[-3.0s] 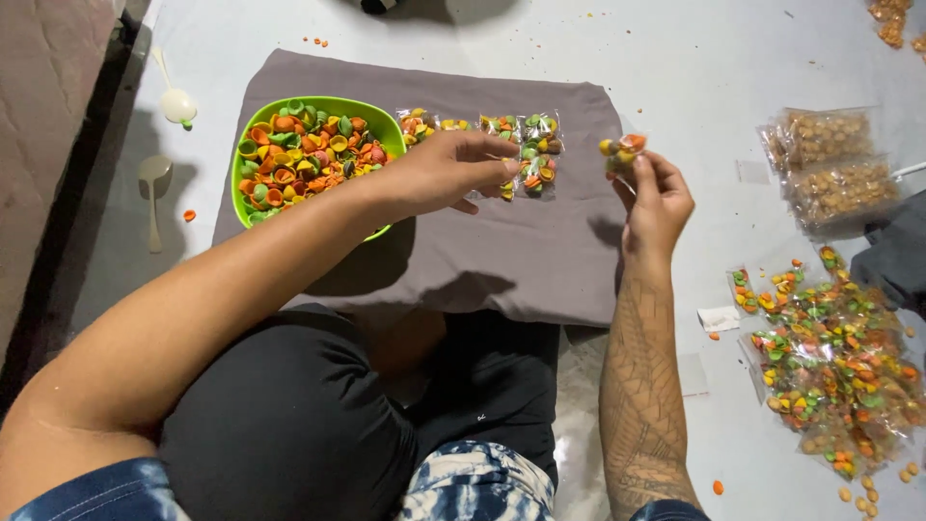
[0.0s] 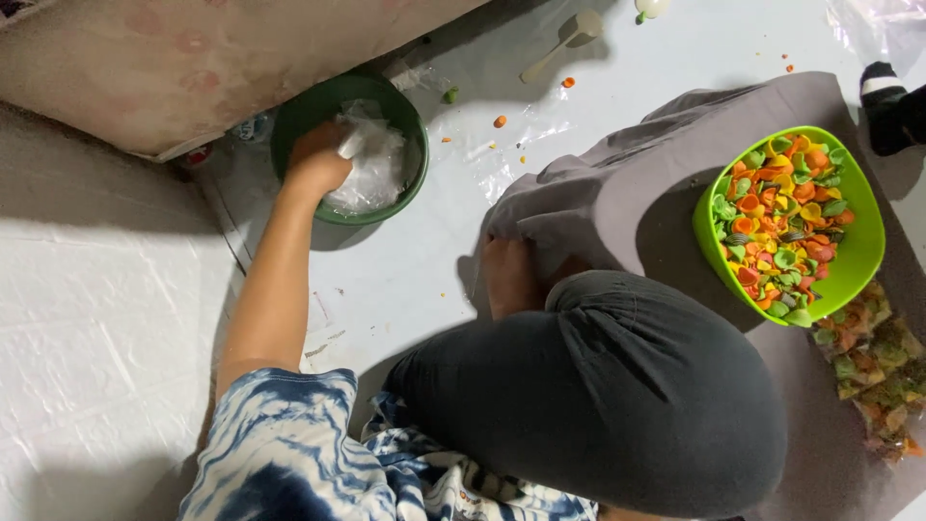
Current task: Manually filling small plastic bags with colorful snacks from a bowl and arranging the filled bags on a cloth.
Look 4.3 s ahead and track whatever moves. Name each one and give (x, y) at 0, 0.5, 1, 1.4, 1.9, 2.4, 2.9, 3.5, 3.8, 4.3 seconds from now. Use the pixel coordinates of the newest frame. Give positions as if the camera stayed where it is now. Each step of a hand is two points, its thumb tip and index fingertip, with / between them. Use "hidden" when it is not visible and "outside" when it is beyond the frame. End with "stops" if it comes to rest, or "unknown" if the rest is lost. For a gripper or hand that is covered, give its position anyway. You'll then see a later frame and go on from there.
small clear plastic bag: hidden hidden (429, 117) outside outside outside outside (918, 485) (899, 502) (912, 429)
left hand: (349, 154)/(343, 135) (357, 136)/(324, 143) (433, 126)/(432, 83) outside outside outside outside outside (889, 465)/outside (872, 416)/outside

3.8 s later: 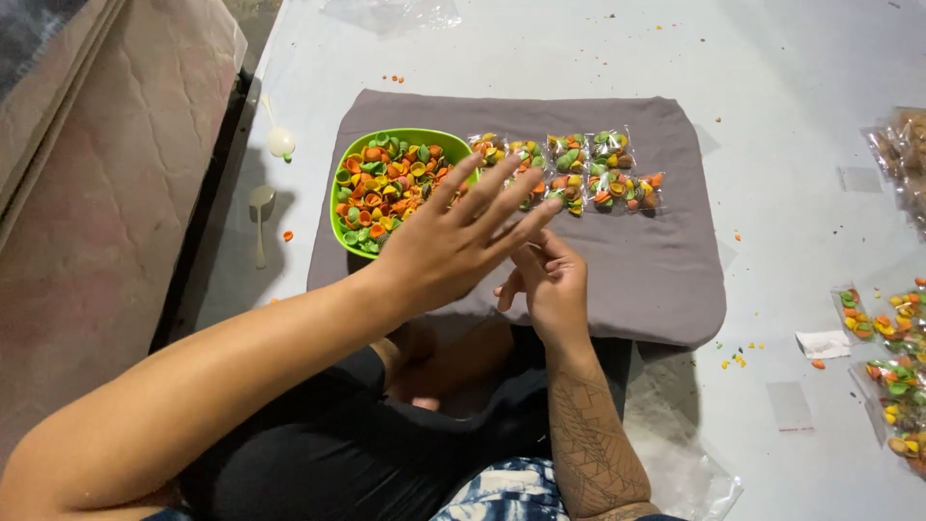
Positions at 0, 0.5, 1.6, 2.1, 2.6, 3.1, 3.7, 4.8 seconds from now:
small clear plastic bag: (524, 243) (474, 210) (376, 161) (380, 169) (384, 178) (407, 173) (405, 168) (406, 161)
left hand: (492, 236)/(552, 199) (455, 229)/(473, 186) (365, 186)/(348, 138) (375, 193)/(359, 157) (375, 205)/(367, 167) (410, 206)/(393, 171) (416, 196)/(395, 167) (414, 190)/(400, 118)
right hand: (516, 242)/(509, 231) (542, 221)/(544, 213) (376, 237)/(379, 176) (420, 210)/(409, 197) (442, 191)/(426, 179) (384, 146)/(368, 132) (388, 157)/(371, 147) (423, 121)/(416, 126)

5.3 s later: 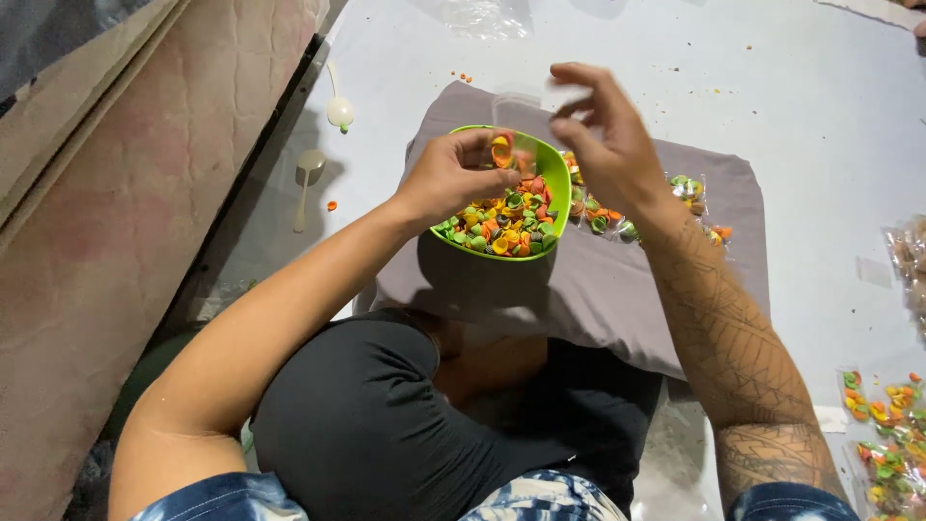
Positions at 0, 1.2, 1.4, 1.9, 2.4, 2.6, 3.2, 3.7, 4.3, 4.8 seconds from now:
small clear plastic bag: (506, 153) (508, 173) (506, 175) (481, 195) (604, 225) (669, 267) (561, 225) (547, 247) stops
left hand: (516, 181)/(522, 146) (515, 160)/(525, 148) (499, 170)/(517, 153) (504, 166)/(500, 179) (544, 205)/(544, 192) (537, 193)/(540, 181) (521, 161)/(532, 145) (210, 234)/(216, 211) (216, 409)/(192, 393) (202, 381)/(184, 382)
right hand: (557, 129)/(553, 75) (525, 162)/(527, 151) (528, 172)/(526, 157) (519, 219)/(507, 196) (634, 229)/(638, 214) (693, 261)/(696, 254) (579, 227)/(581, 218) (566, 399)/(563, 388) (555, 409)/(557, 401) (565, 409)/(567, 403)

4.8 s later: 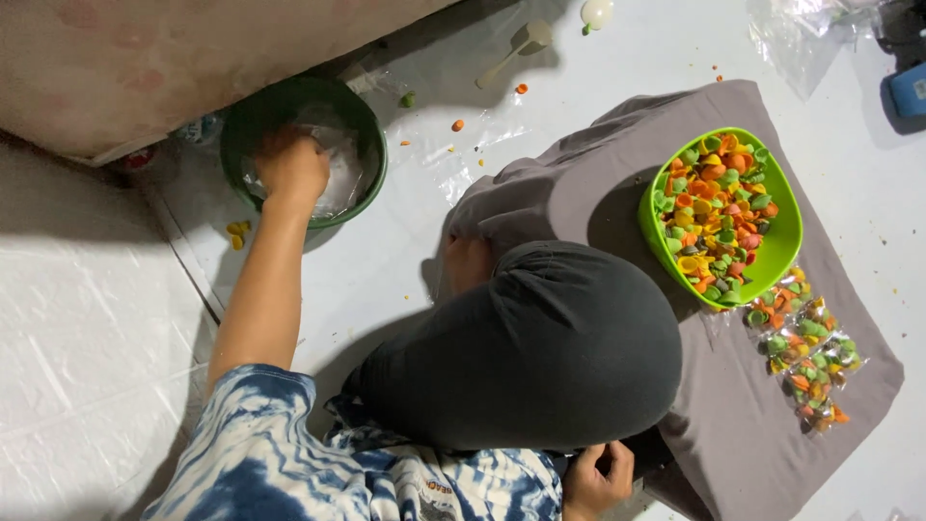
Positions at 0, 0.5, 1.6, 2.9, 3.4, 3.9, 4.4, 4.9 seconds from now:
small clear plastic bag: hidden (354, 147) outside (859, 444) (794, 443) (824, 393) (856, 340) (801, 266)
left hand: (322, 156)/(307, 143) (352, 135)/(346, 135) outside (847, 428)/(865, 429) (754, 410)/(832, 423) (750, 409)/(791, 390) (798, 317)/(848, 300) (741, 250)/(797, 230)
right hand: (599, 443)/(606, 441) (612, 452)/(620, 446) (832, 482)/(811, 478) (841, 453)/(875, 461) (785, 445)/(787, 430) (807, 440)/(814, 426) (883, 458)/(911, 448) (760, 340)/(751, 326)

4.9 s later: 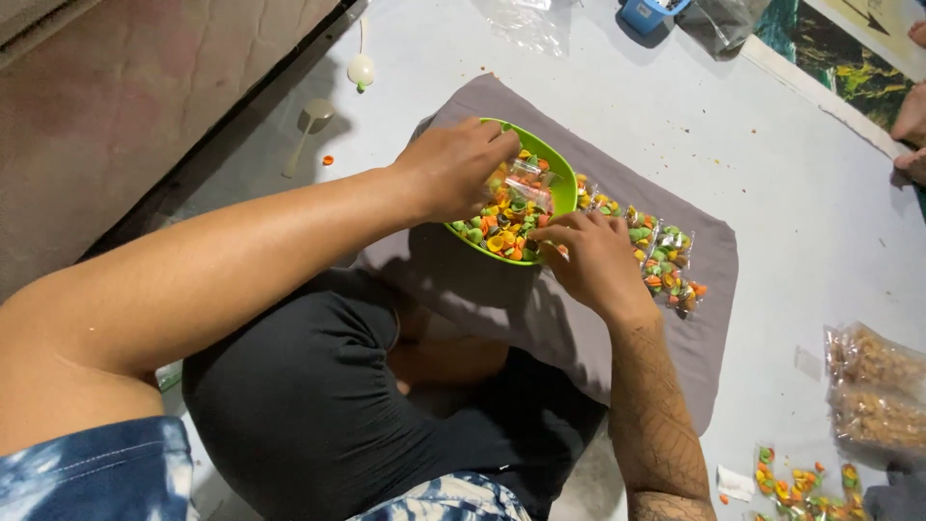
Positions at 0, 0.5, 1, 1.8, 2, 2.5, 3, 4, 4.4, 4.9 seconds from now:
small clear plastic bag: (524, 179) (526, 190) (521, 193) (527, 187) (527, 188) (508, 150) (522, 168) (525, 182) (533, 163) (533, 168)
left hand: (482, 188)/(505, 156) (494, 196)/(520, 163) (498, 206)/(519, 167) (513, 219)/(518, 173) (515, 219)/(520, 177) (510, 180)/(525, 148) (499, 194)/(519, 148) (497, 207)/(521, 170) (535, 201)/(540, 136) (526, 209)/(538, 153)
right hand: (546, 247)/(536, 241) (521, 244)/(510, 223) (532, 218)/(535, 203) (561, 185)/(570, 172) (555, 188)/(558, 177) (578, 178)/(582, 157) (511, 230)/(502, 219) (568, 195)/(558, 162) (545, 186)/(566, 130) (566, 161)/(561, 158)

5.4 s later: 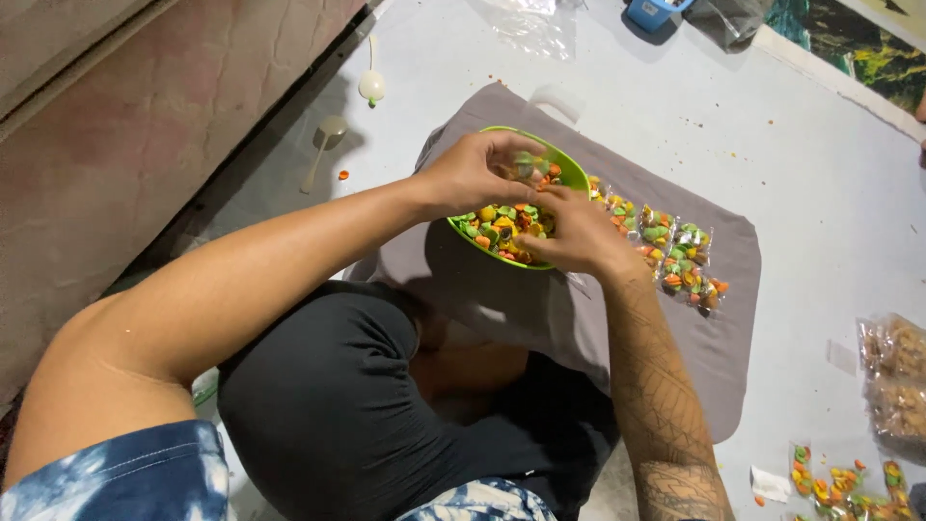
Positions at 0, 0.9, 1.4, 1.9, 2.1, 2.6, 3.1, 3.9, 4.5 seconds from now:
small clear plastic bag: (527, 168) (529, 183) (536, 189) (543, 162) (541, 168) (536, 175) (534, 180) (529, 175) (526, 175)
left hand: (532, 196)/(538, 150) (527, 205)/(541, 162) (540, 217)/(556, 177) (545, 195)/(564, 133) (541, 201)/(563, 137) (532, 210)/(559, 149) (527, 212)/(555, 155) (519, 204)/(551, 147) (518, 202)/(549, 146)
right hand: (525, 239)/(526, 196) (561, 197)/(554, 186) (579, 130)/(584, 111) (556, 190)/(557, 169) (511, 237)/(522, 206) (512, 231)/(515, 223) (518, 228)/(522, 222) (512, 237)/(522, 231) (517, 226)/(523, 220)

